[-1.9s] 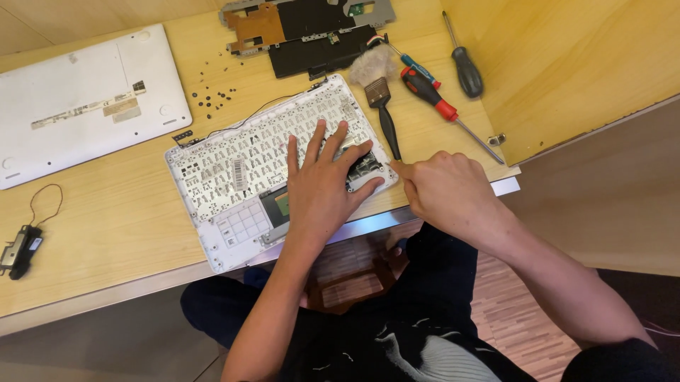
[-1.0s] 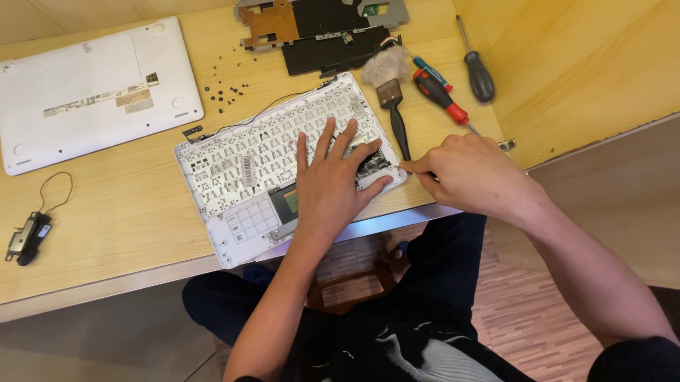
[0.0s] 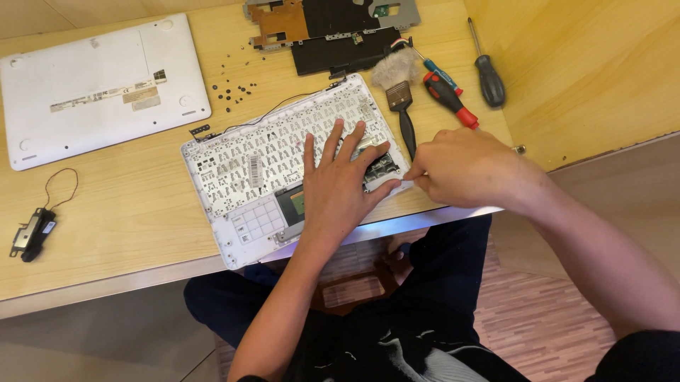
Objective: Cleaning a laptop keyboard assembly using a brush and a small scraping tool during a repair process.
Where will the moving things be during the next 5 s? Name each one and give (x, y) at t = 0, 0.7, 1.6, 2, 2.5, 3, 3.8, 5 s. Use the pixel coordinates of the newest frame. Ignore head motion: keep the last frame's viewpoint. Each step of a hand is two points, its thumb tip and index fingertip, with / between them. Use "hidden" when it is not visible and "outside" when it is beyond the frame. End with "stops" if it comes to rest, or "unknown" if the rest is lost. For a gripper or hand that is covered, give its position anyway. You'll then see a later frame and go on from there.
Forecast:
right hand: (420, 175)/(419, 187) (423, 170)/(425, 179) (426, 183)/(421, 185) (428, 178)/(427, 184) (425, 185)/(424, 190) (425, 186)/(419, 189) (426, 176)/(416, 170) (419, 178)/(408, 174)

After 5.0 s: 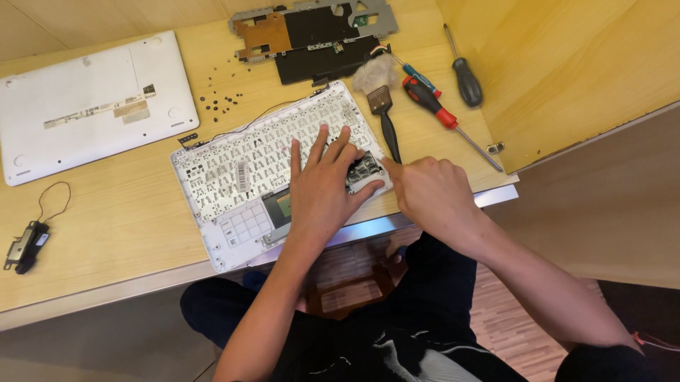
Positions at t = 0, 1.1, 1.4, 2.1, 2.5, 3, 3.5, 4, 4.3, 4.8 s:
small teal screwdriver with red cap: hidden hidden hidden hidden hidden (377, 160) (373, 160) (380, 161) (381, 155) (425, 169)
left hand: (383, 185)/(360, 159) (380, 183)/(358, 157) (381, 186)/(360, 158) (381, 186)/(360, 158) (382, 187)/(359, 160) (382, 184)/(358, 160) (381, 184)/(358, 160) (380, 183)/(359, 158) (379, 181)/(356, 158) (378, 181)/(374, 139)
right hand: (400, 178)/(391, 175) (393, 168)/(398, 173) (396, 167)/(397, 173) (395, 166)/(397, 174) (392, 158)/(393, 168) (392, 165)/(393, 165) (393, 164)/(383, 157) (389, 164)/(388, 158) (386, 161)/(389, 161) (419, 172)/(412, 161)

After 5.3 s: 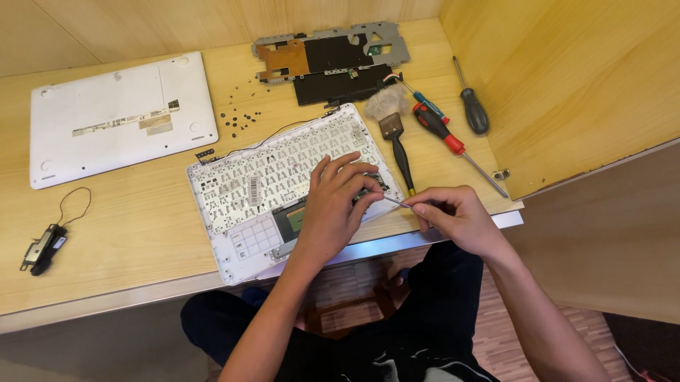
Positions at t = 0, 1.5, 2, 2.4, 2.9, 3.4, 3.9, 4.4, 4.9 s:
black-handled brush with fluffy bristles: (394, 137) (403, 147) (413, 176) (405, 172) (435, 217) (425, 177) (419, 249) (434, 224) (403, 261)
small teal screwdriver with red cap: (425, 210) hidden hidden (448, 151) stops
left hand: (386, 196)/(379, 195) (381, 204)/(363, 202) (373, 202)/(359, 168) (375, 205)/(360, 187) (383, 202)/(363, 181) (382, 201)/(367, 194) (358, 185)/(368, 178) (347, 191)/(369, 176) (347, 186)/(368, 176)
right hand: (417, 208)/(404, 207) (401, 153)/(393, 148) (404, 178)/(412, 185) (405, 170)/(402, 174) (430, 233)/(421, 219) (434, 192)/(417, 179) (426, 261)/(416, 257) (436, 238)/(426, 228) (396, 267)/(395, 265)

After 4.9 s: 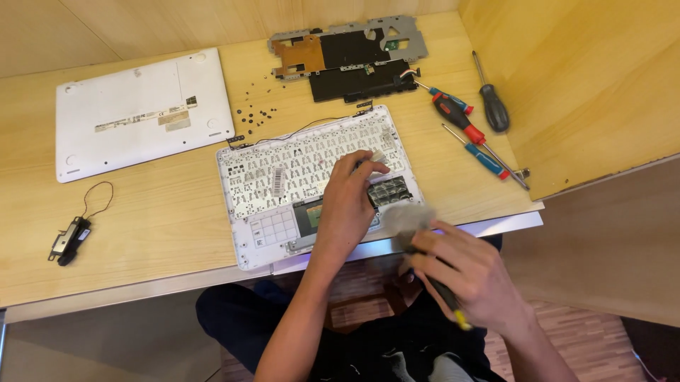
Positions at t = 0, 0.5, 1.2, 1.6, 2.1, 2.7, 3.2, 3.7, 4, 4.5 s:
black-handled brush with fluffy bristles: (421, 260) (451, 199) (407, 200) (391, 197) (401, 176) (422, 180) (390, 194) (405, 177) (420, 178) (408, 175)
left hand: (363, 183)/(385, 174) (353, 184)/(374, 149) (324, 167)/(317, 131) (328, 165)/(320, 136) (330, 166)/(321, 137) (378, 221)/(380, 197) (375, 228)/(369, 208) (365, 228)/(367, 214) (358, 231)/(364, 216) (320, 221)/(305, 203)
right hand: (413, 266)/(412, 264) (451, 205)/(446, 195) (401, 212)/(396, 207) (387, 207)/(380, 205) (404, 190)/(392, 188) (418, 181)/(416, 171) (388, 199)/(382, 199) (407, 179)/(405, 187) (423, 175)/(416, 176) (402, 191)/(396, 175)

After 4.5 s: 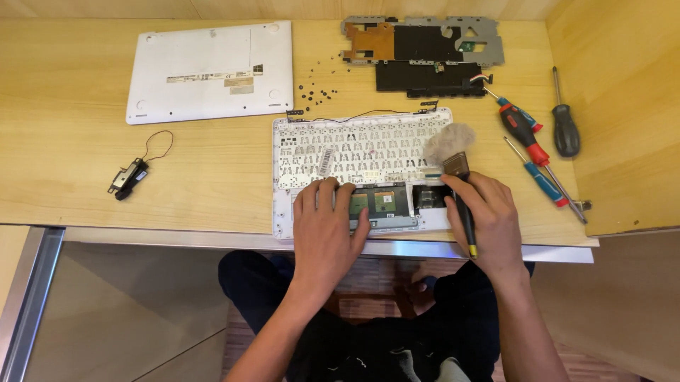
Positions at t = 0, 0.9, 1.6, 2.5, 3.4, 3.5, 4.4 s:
black-handled brush with fluffy bristles: (459, 183) (459, 183) (546, 244) (566, 236) (531, 234) (529, 233) (435, 188)
black and green touchpad board: (372, 203) (377, 205) (356, 234) (374, 254) (428, 38) (421, 45) (415, 54)
left hand: (361, 210)/(350, 189) (363, 197)/(356, 195) (318, 225)/(316, 197) (345, 256)/(351, 206) (416, 24)/(421, 10) (408, 33)/(409, 25) (363, 258)/(339, 167)
right hand: (449, 197)/(446, 180) (451, 196)/(444, 183) (551, 258)/(563, 225) (572, 236)/(573, 223) (538, 234)/(535, 219) (536, 233)/(532, 219) (421, 179)/(417, 187)

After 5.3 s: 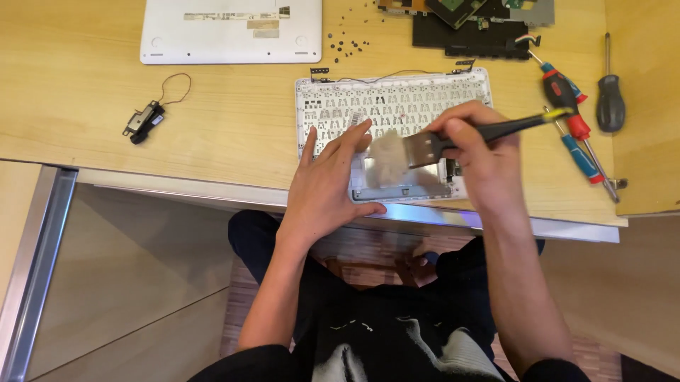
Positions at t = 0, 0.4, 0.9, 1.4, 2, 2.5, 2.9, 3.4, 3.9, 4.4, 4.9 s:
black-handled brush with fluffy bristles: (452, 141) (453, 144) (490, 127) (515, 142) (579, 166) (540, 179) (531, 187) (540, 168) (574, 163) (561, 183) (545, 191)
left hand: (382, 218)/(368, 121) (383, 215)/(378, 146) (383, 210)/(363, 187) (385, 210)/(363, 193) (385, 206)/(363, 192) (410, 170)/(422, 116) (455, 119)/(462, 105) (458, 120)/(471, 110) (456, 136)/(475, 116) (459, 141)/(479, 119) (454, 146)/(474, 120)
right hand: (447, 118)/(435, 121) (446, 121)/(434, 130) (488, 93)/(494, 128) (511, 114)/(503, 132) (578, 145)/(570, 148) (551, 165)/(537, 168) (535, 173)/(521, 165) (534, 168)/(538, 155) (571, 164)/(588, 144) (546, 174)/(553, 160) (535, 180)/(538, 168)

